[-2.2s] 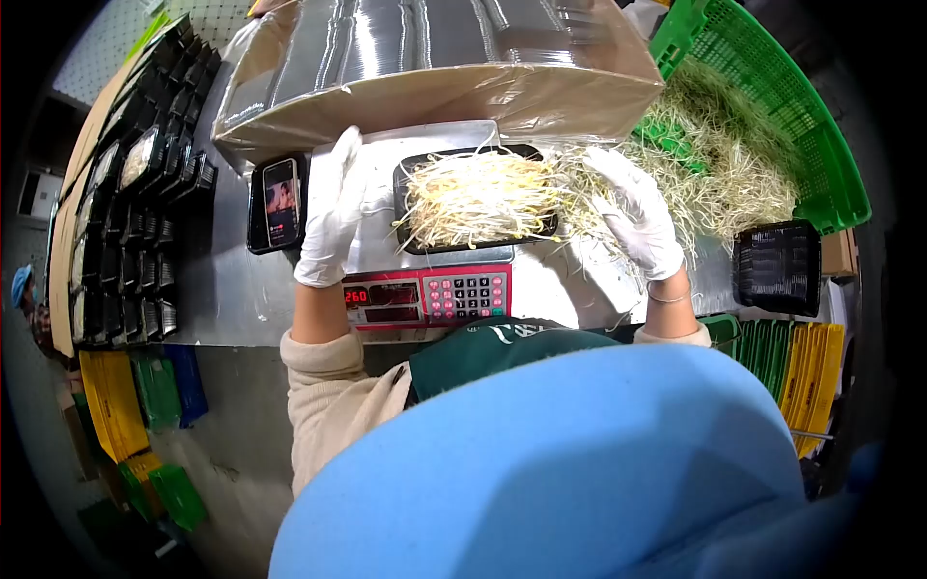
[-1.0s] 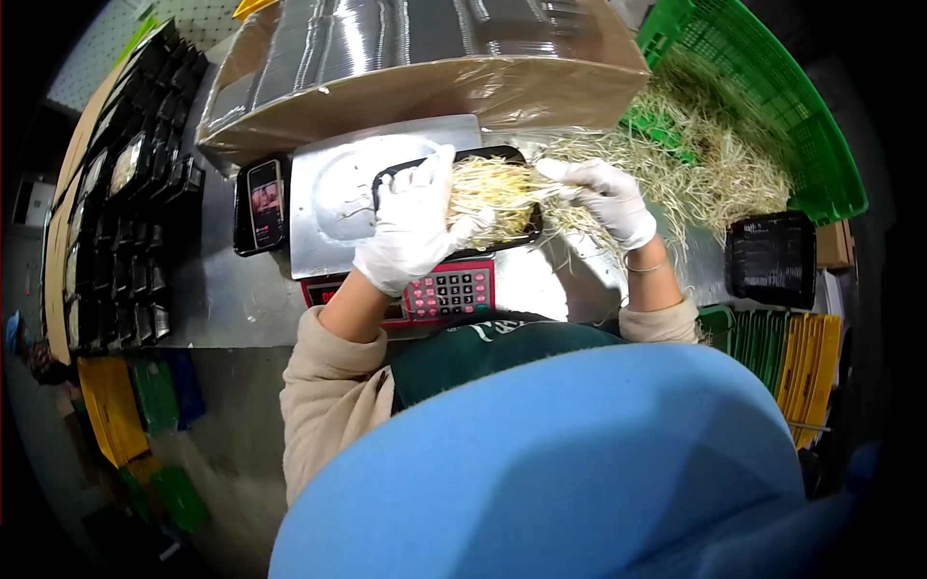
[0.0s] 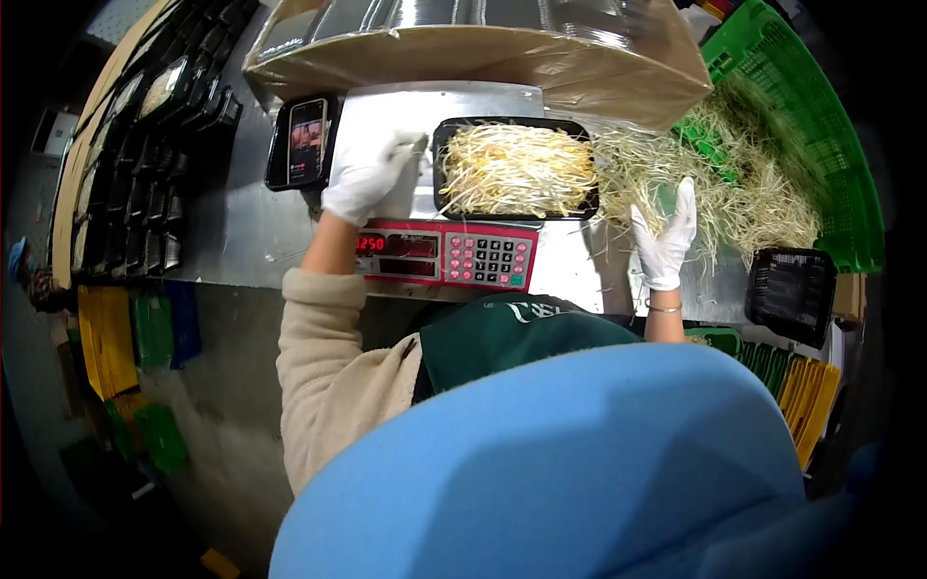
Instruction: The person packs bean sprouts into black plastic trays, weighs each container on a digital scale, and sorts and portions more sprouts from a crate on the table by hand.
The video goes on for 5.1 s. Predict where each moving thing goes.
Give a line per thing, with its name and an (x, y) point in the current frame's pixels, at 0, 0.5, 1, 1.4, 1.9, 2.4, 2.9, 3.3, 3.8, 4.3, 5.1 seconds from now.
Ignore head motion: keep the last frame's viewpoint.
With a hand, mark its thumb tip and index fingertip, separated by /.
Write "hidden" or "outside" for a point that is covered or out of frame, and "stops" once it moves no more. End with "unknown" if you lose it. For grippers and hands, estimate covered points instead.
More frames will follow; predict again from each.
black plastic tray of bean sprouts: (516, 171) (516, 171) (521, 170) (522, 168) (520, 157) (520, 164) (511, 170) (511, 170) (508, 175) (504, 174) (509, 190)
clear plastic lid: hidden hidden hidden hidden hidden (581, 26) (499, 158) (516, 163) (506, 173) (502, 172) (508, 189)
left hand: (407, 153)/(410, 140) (438, 199)/(438, 166) (491, 166)/(500, 140) (533, 192)/(518, 114) (542, 177)/(541, 104) (516, 206)/(486, 99) (361, 113)/(395, 94) (455, 110)/(460, 87) (443, 133)/(437, 111) (439, 148)/(436, 128) (429, 213)/(434, 214)
right hand: (637, 210)/(686, 185) (640, 199)/(697, 169) (618, 185)/(676, 136) (530, 203)/(538, 101) (515, 175)/(538, 104) (590, 33)/(596, 37) (583, 153)/(559, 136) (591, 115)/(584, 100) (552, 129)/(546, 134) (533, 143)/(560, 93) (589, 159)/(596, 120)

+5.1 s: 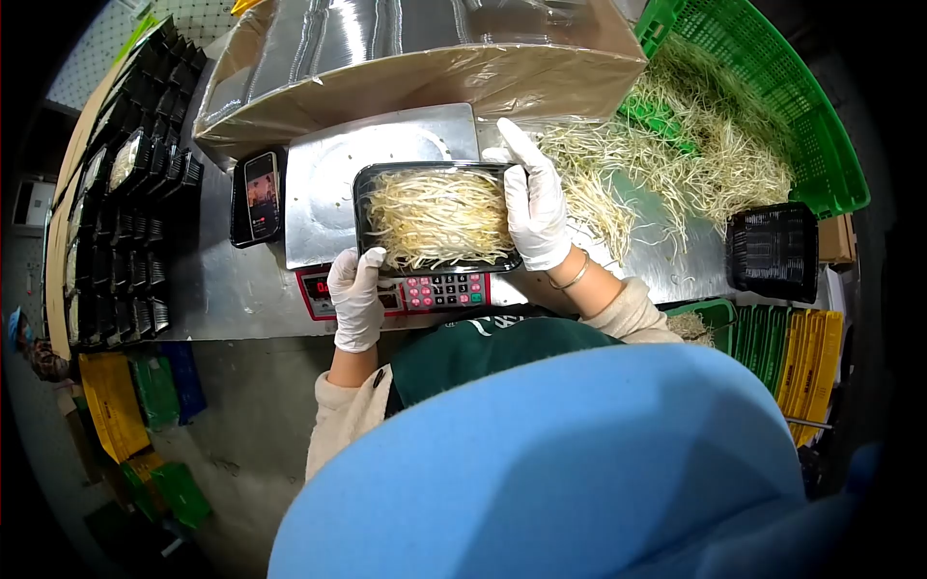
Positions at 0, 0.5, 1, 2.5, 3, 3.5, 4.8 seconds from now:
black plastic tray of bean sprouts: (437, 217) (424, 200) (299, 188) hidden hidden hidden hidden
clear plastic lid: (437, 216) (426, 198) (301, 185) hidden hidden hidden hidden
black plastic tray: hidden hidden hidden (823, 249) (515, 178) (504, 178) (482, 183)
small handful of bean sprouts: hidden hidden hidden (615, 209) (615, 209) (608, 182) (609, 221)
left hand: (372, 251)/(378, 251) (427, 255)/(434, 268) (300, 232)/(316, 222) (598, 273)/(591, 255) (472, 195)/(476, 173) (466, 192)/(437, 165) (416, 209)/(423, 189)
right hand: (512, 169)/(510, 128) (484, 187)/(493, 146) (467, 197)/(494, 139) (806, 247)/(813, 253) (640, 188)/(654, 135) (616, 203)/(615, 160) (635, 227)/(634, 214)

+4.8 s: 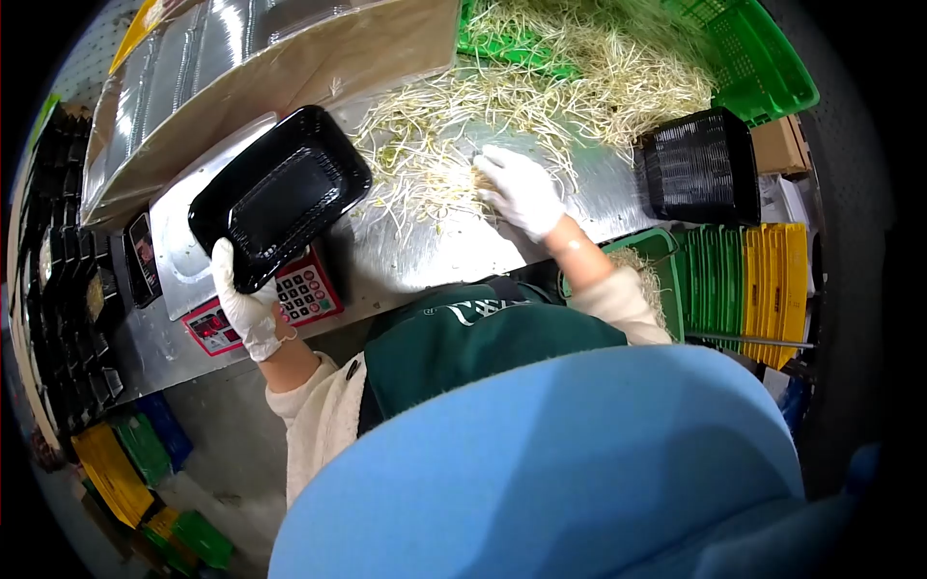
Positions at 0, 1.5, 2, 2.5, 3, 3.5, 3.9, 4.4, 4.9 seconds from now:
black plastic tray: (280, 195) (241, 211) (214, 224) stops
stack of black plastic trays: (697, 168) (697, 168) (697, 168) (697, 168) (697, 168) (718, 188) (750, 172) (744, 178) (744, 178)
small handful of bean sprouts: (452, 182) (257, 202) (222, 222) stops
bunch of sprout scraps: hidden (420, 119) (431, 140) (477, 198) (651, 292) (666, 279) hidden hidden hidden
large heap of bean sprouts: (630, 80) (630, 80) (630, 80) (630, 80) (630, 80) (630, 80) (630, 80) (642, 88) (648, 103)
left hand: (218, 250)/(223, 226) (196, 260)/(206, 238) (379, 106)/(339, 91) (450, 272)/(408, 189) (618, 337)/(648, 281) (567, 207)/(572, 185) (574, 65)/(568, 39) (647, 43)/(605, 2) (646, 74)/(612, 38)
right hand: (486, 181)/(481, 166) (489, 119)/(519, 72) (429, 123)/(429, 94) (515, 172)/(521, 126) (665, 308)/(671, 299) (698, 196)/(714, 218) (751, 161)/(760, 163) (679, 127)/(683, 140) (694, 136)/(687, 143)

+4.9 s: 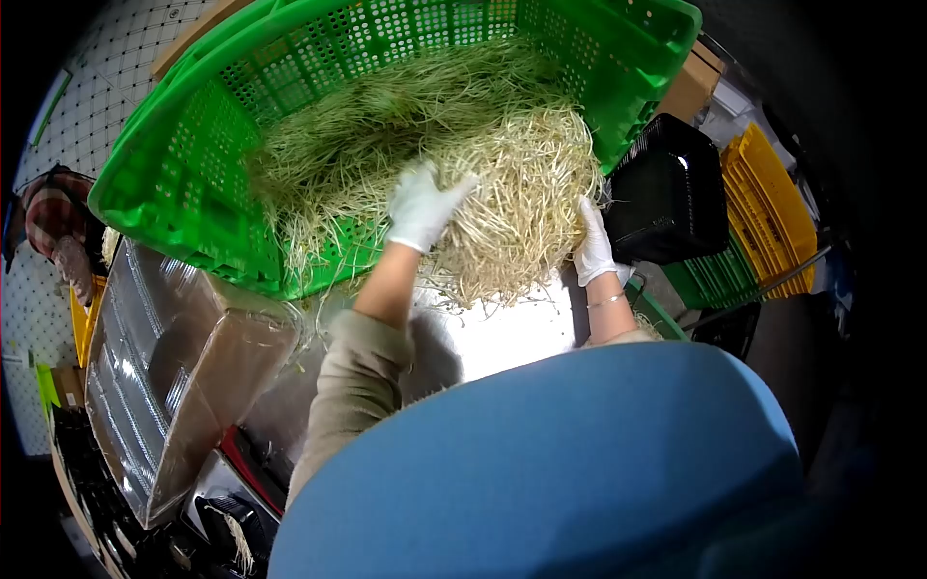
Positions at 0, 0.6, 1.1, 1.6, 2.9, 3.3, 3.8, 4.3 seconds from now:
large heap of bean sprouts: (507, 200) (496, 242) (362, 389) (358, 372) (322, 409) (331, 416) (342, 415) (341, 414)
left hand: (475, 185)/(419, 160) (476, 242)/(458, 207) (296, 442)/(258, 416) (364, 449)/(296, 434) (376, 453)/(336, 426) (360, 499)/(321, 481) (351, 444)/(325, 418) (361, 488)/(356, 469)
right hand: (580, 200)/(583, 195) (498, 251)/(514, 238) (484, 350)/(481, 347) (599, 264)/(606, 239) (309, 380)/(270, 308) (401, 450)/(336, 391) (387, 400)/(354, 322) (356, 428)/(320, 407)

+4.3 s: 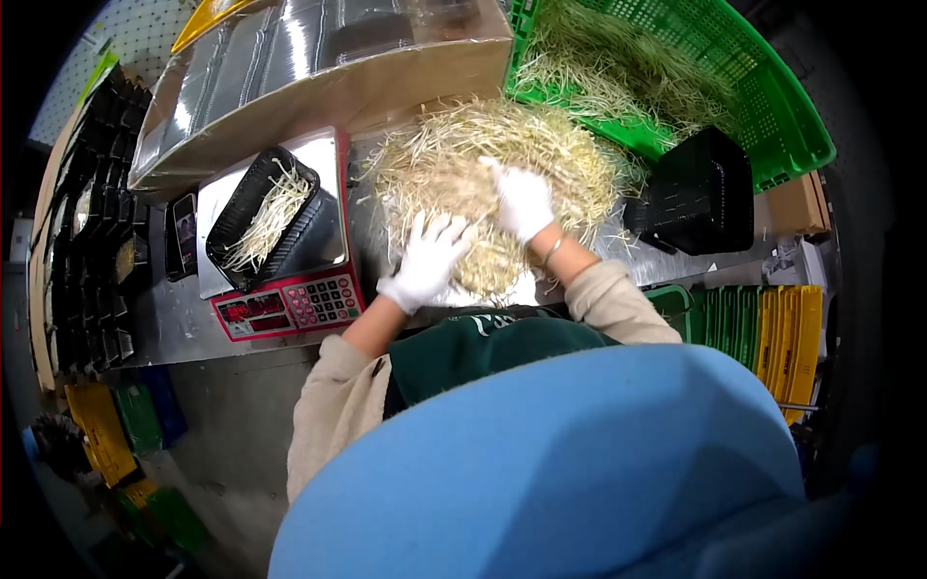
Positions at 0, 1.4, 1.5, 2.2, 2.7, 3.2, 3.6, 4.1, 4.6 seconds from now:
large heap of bean sprouts: (492, 181) (571, 171) (569, 168) (548, 178) (543, 188) (531, 183) (528, 180) (528, 180) (543, 176)
left hand: (453, 253)/(473, 228) (512, 155)/(482, 112) (472, 188)/(439, 147) (478, 226)/(467, 199) (409, 240)/(410, 217) (406, 243)/(410, 217) (386, 255)/(369, 229) (406, 235)/(372, 222) (403, 233)/(396, 204)
right hand: (497, 199)/(489, 159) (500, 222)/(534, 174) (512, 215)/(533, 172) (491, 212)/(501, 179) (517, 220)/(528, 193) (521, 202)/(525, 185) (523, 183)/(528, 167) (513, 181)/(506, 153) (520, 200)/(509, 167)

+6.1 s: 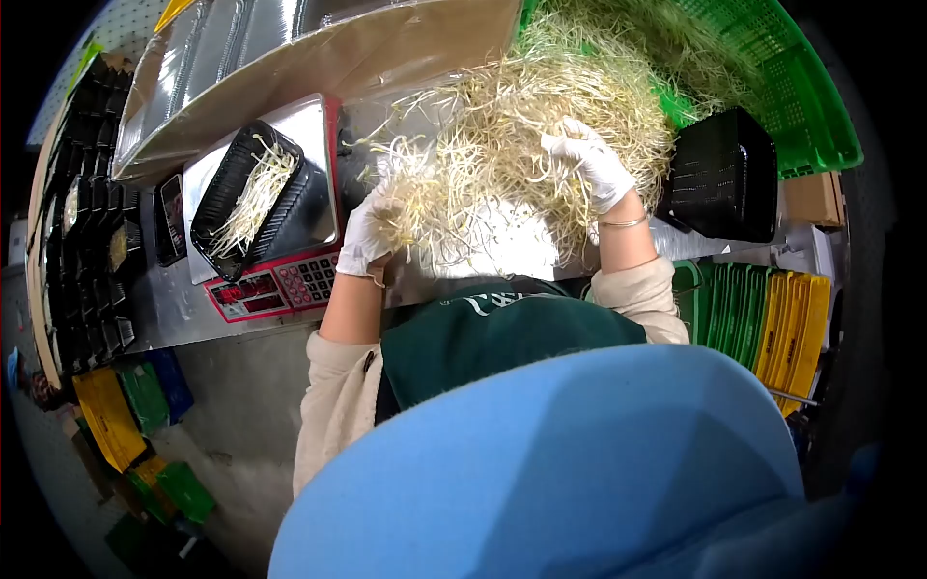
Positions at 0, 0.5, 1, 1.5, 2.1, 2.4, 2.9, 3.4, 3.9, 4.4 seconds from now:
black plastic tray: (249, 198) (249, 198) (249, 198) (249, 198) (249, 198) (249, 198) (447, 164) (479, 192) (438, 178) (263, 188)
small handful of bean sprouts: (256, 198) (256, 198) (256, 198) (256, 198) (256, 198) (256, 198) (440, 172) hidden hidden hidden
large heap of bean sprouts: (558, 138) (577, 155) (577, 155) (577, 155) (577, 155) (577, 155) (577, 155) (577, 155) (577, 155) (560, 134)
left hand: (395, 204)/(408, 168) (421, 196)/(414, 171) (448, 230)/(470, 183) (441, 201)/(444, 151) (452, 263)/(451, 253) (339, 252)/(340, 222) (374, 193)/(355, 142) (427, 218)/(418, 158) (379, 215)/(363, 152) (212, 252)/(197, 235)
right hand: (540, 146)/(531, 121) (482, 180)/(506, 137) (453, 261)/(456, 193) (561, 189)/(534, 149) (491, 232)/(491, 158) (469, 203)/(476, 154) (588, 160)/(579, 99) (494, 215)/(484, 157) (516, 176)/(511, 119) (577, 160)/(588, 117)

